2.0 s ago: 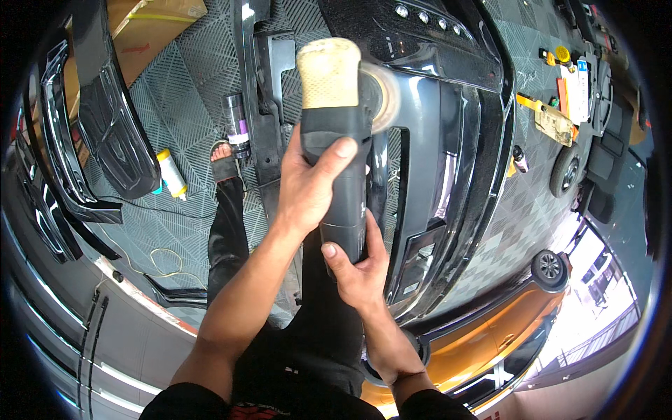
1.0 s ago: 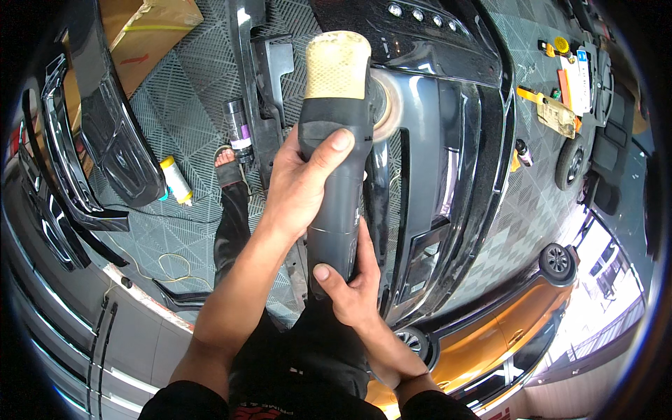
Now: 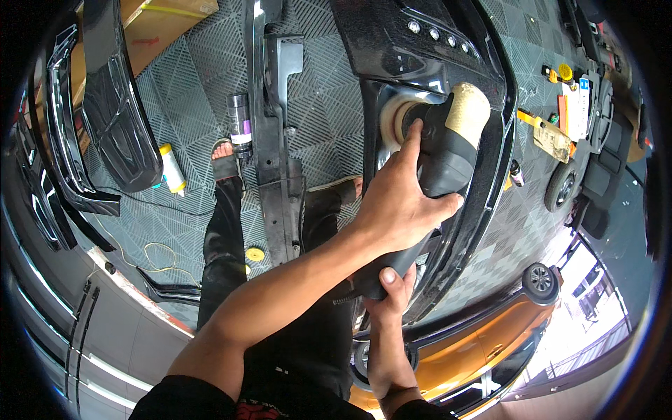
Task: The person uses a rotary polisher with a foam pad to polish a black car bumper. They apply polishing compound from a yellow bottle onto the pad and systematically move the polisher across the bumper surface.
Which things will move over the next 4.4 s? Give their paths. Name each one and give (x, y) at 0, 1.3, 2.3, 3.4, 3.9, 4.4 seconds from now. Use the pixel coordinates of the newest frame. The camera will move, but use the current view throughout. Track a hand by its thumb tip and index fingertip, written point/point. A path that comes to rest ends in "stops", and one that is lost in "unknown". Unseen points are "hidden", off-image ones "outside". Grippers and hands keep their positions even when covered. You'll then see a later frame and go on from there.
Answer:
black rotary polisher with a yellow grip: (434, 168) (332, 161) (339, 226) (331, 259) (311, 177) (322, 260)
left hand: (458, 201)/(408, 125) (307, 144)/(347, 149) (344, 263)/(334, 212) (317, 296)/(327, 254) (313, 234)/(324, 200) (311, 296)/(323, 252)
right hand: (386, 269)/(386, 238) (325, 260)/(365, 210) (316, 297)/(347, 269) (288, 267)/(309, 260) (279, 220)/(313, 211) (271, 253)/(295, 247)

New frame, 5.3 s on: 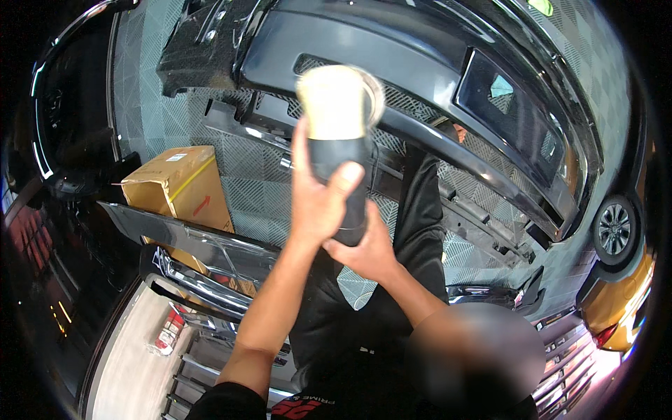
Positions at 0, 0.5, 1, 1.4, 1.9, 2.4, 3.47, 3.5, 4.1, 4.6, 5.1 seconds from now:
black rotary polisher with a yellow grip: (339, 152) (291, 123) (439, 196) (506, 231) (456, 209) (467, 228) (367, 182) (369, 182) (406, 166) (296, 119) (358, 97)
left hand: (355, 164)/(306, 122) (280, 111)/(282, 105) (466, 232)/(431, 168) (509, 266)/(506, 206) (476, 256)/(458, 205) (479, 264)/(472, 227) (385, 224)/(386, 183) (388, 224)/(387, 188) (419, 202)/(394, 161) (271, 108)/(306, 112) (381, 96)/(354, 98)
right hand: (326, 242)/(354, 194) (302, 226)/(330, 173) (384, 261)/(405, 229) (436, 266)/(444, 247) (412, 255)/(430, 228) (440, 249)/(456, 231) (391, 217)/(408, 191) (391, 217)/(408, 191) (384, 246)/(404, 211) (335, 222)/(351, 167) (373, 223)/(384, 172)

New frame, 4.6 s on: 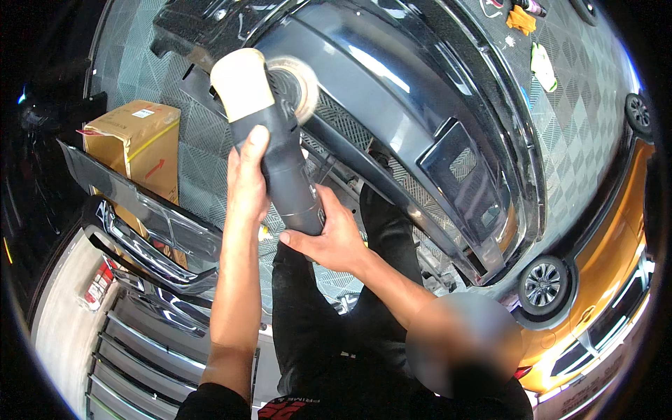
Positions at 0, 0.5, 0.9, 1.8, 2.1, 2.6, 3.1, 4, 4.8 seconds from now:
black rotary polisher with a yellow grip: (273, 136) (335, 138) (353, 153) (384, 170) (385, 171) (380, 170) (368, 160) (323, 130) (404, 157)
left hand: (255, 129)/(283, 130) (356, 155)/(332, 137) (376, 167)/(346, 147) (419, 188)/(375, 142) (419, 190)/(374, 143) (415, 190)/(371, 144) (396, 174)/(367, 151) (332, 132)/(323, 133) (419, 189)/(364, 135)
right hand: (283, 237)/(308, 189) (316, 250)/(336, 205) (320, 255)/(341, 214) (333, 262)/(357, 221) (335, 262)/(359, 221) (332, 260)/(354, 221) (322, 254)/(345, 217) (298, 241)/(322, 197) (357, 254)/(374, 223)

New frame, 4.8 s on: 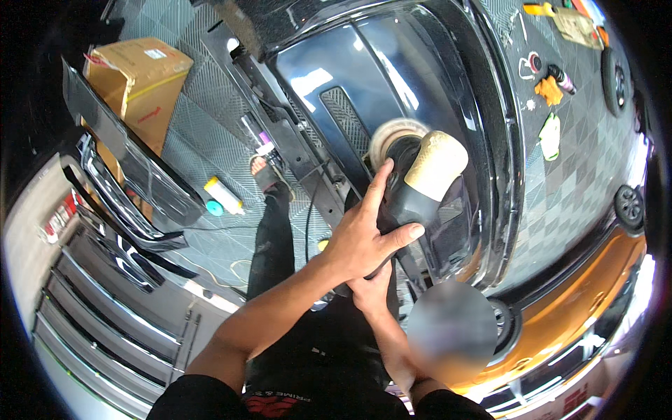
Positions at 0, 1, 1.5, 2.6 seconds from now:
black rotary polisher with a yellow grip: (410, 194) (424, 171) (401, 128) (391, 94)
left hand: (418, 232)/(382, 163) (429, 193)/(394, 126) (408, 144)/(363, 88) (414, 73)/(360, 44)
right hand: (340, 266)/(361, 239) (415, 244)/(403, 226) (399, 208)/(388, 192) (402, 168)/(379, 154)

